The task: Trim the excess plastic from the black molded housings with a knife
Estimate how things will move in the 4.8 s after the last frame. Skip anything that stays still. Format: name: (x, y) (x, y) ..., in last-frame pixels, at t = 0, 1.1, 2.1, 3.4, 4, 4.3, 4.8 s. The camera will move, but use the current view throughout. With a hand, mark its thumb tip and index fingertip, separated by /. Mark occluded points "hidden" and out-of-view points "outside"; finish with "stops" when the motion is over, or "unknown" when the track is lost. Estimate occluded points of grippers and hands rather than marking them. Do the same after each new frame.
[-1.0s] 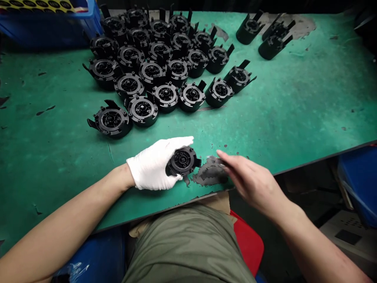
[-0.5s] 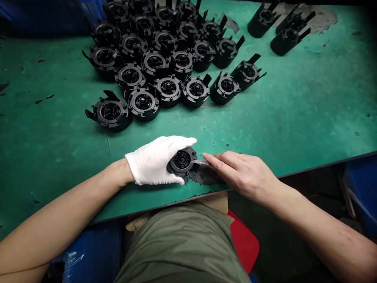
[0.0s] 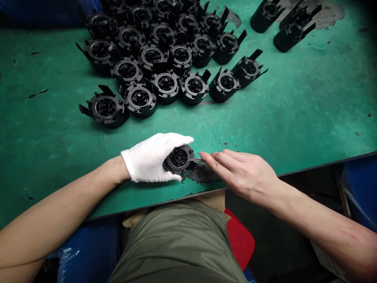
small metal trimming knife: (200, 160) (197, 160) (201, 168) (197, 165) (197, 164) (219, 159) (207, 175)
left hand: (179, 177)/(195, 141) (179, 178)/(193, 142) (190, 185)/(190, 140) (188, 182)/(190, 145) (182, 173)/(190, 144) (179, 153)/(183, 132) (185, 187)/(185, 146)
right hand: (222, 164)/(200, 153) (217, 159)/(199, 154) (211, 177)/(205, 158) (217, 174)/(202, 163) (218, 172)/(202, 158) (225, 170)/(217, 153) (213, 183)/(208, 165)

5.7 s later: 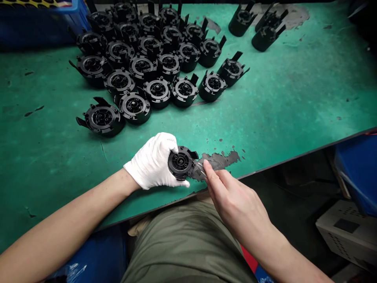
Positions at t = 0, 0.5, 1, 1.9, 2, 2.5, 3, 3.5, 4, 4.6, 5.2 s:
small metal trimming knife: (201, 167) (200, 166) (203, 167) (199, 160) (198, 159) (203, 154) (207, 181) (206, 175) (205, 173) (203, 171) (203, 169)
left hand: (188, 185)/(178, 152) (187, 183)/(178, 153) (186, 182)/(178, 152) (181, 183)/(191, 148) (182, 183)/(191, 148) (183, 181)/(186, 147) (190, 187)/(184, 155) (192, 187)/(180, 159) stops
right hand: (223, 185)/(206, 162) (227, 184)/(206, 163) (216, 179)/(206, 162) (220, 154)/(197, 152) (219, 153)/(196, 153) (221, 148)/(202, 148) (215, 189)/(209, 171) (214, 186)/(210, 168) (215, 185)/(209, 168) (225, 189)/(210, 168) (237, 185)/(212, 166)

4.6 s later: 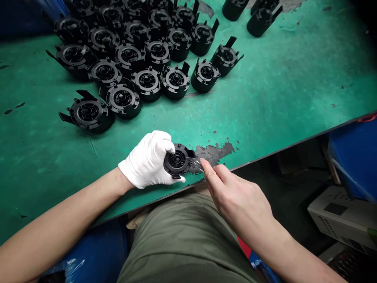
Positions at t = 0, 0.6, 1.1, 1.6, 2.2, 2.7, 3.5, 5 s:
black round molded housing: (177, 160) (177, 160) (177, 160) (179, 158) (180, 157) (180, 157) (180, 158) (168, 152)
small metal trimming knife: (197, 164) (197, 161) (196, 160) (204, 163) (196, 157) (195, 155) (192, 152) (197, 146)
left hand: (184, 179)/(174, 151) (184, 179)/(174, 152) (183, 182)/(173, 152) (183, 184)/(169, 157) (184, 182)/(167, 164) (184, 181)/(164, 165) (183, 181)/(164, 165) (174, 175)/(170, 130)
right hand: (219, 180)/(204, 160) (231, 175)/(205, 158) (229, 164)/(201, 153) (211, 172)/(204, 156) (224, 168)/(202, 149) (225, 166)/(201, 149) (219, 155)/(196, 148) (205, 155)/(198, 142)

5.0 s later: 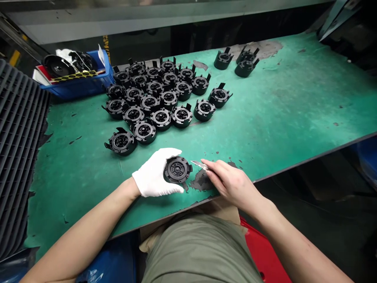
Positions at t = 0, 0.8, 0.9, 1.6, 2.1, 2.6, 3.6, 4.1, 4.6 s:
small metal trimming knife: (201, 166) (201, 170) (198, 175) (194, 175) (195, 175) (196, 174) (194, 174) (206, 170) (198, 179)
left hand: (182, 191)/(179, 153) (179, 195)/(172, 152) (181, 197)/(177, 151) (185, 194)/(183, 158) (185, 194)/(183, 158) (185, 194)/(183, 158) (185, 194)/(183, 158) (187, 189)/(183, 157) (189, 194)/(187, 162)
right hand: (209, 174)/(202, 162) (209, 178)/(202, 166) (207, 181)/(201, 169) (218, 187)/(199, 171) (219, 183)/(199, 170) (221, 181)/(201, 168) (218, 177)/(197, 169) (214, 176)/(204, 167) (206, 183)/(201, 173)

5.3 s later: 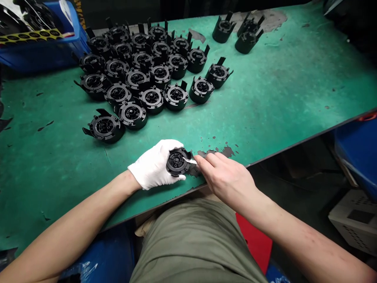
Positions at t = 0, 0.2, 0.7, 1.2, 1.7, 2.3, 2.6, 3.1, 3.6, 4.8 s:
small metal trimming knife: (193, 162) (192, 161) (192, 161) (193, 162) (196, 156) (194, 157) (195, 156) (199, 142) (205, 168) (189, 159)
left hand: (185, 178)/(184, 151) (184, 177)/(183, 148) (186, 175)/(182, 144) (184, 174)/(182, 143) (183, 179)/(185, 144) (184, 177)/(187, 146) (184, 178)/(186, 148) (186, 182)/(184, 145) (190, 187)/(177, 156) (184, 180)/(180, 142)
right hand: (206, 166)/(199, 162) (205, 166)/(199, 161) (202, 168)/(197, 158) (203, 169)/(198, 157) (203, 159)/(198, 153) (206, 153)/(194, 153) (204, 152)/(194, 153) (207, 144)/(196, 140) (207, 174)/(200, 159) (212, 167)/(197, 159)

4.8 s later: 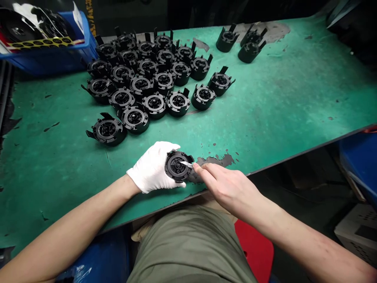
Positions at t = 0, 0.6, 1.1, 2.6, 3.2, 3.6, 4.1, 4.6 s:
small metal trimming knife: (188, 165) (202, 169) (197, 167) (193, 174) (192, 170) (191, 170) (199, 165) (197, 165)
left hand: (182, 186)/(179, 148) (185, 185)/(182, 160) (185, 184)/(182, 161) (186, 188)/(184, 148) (184, 186)/(183, 149) (183, 184)/(182, 149) (182, 184)/(188, 148) (182, 184)/(187, 153)
right hand: (211, 174)/(196, 165) (207, 175)/(202, 162) (222, 176)/(203, 163) (201, 180)/(196, 168) (208, 176)/(199, 169) (206, 177)/(197, 166) (205, 169)/(199, 161) (213, 164)/(201, 161)

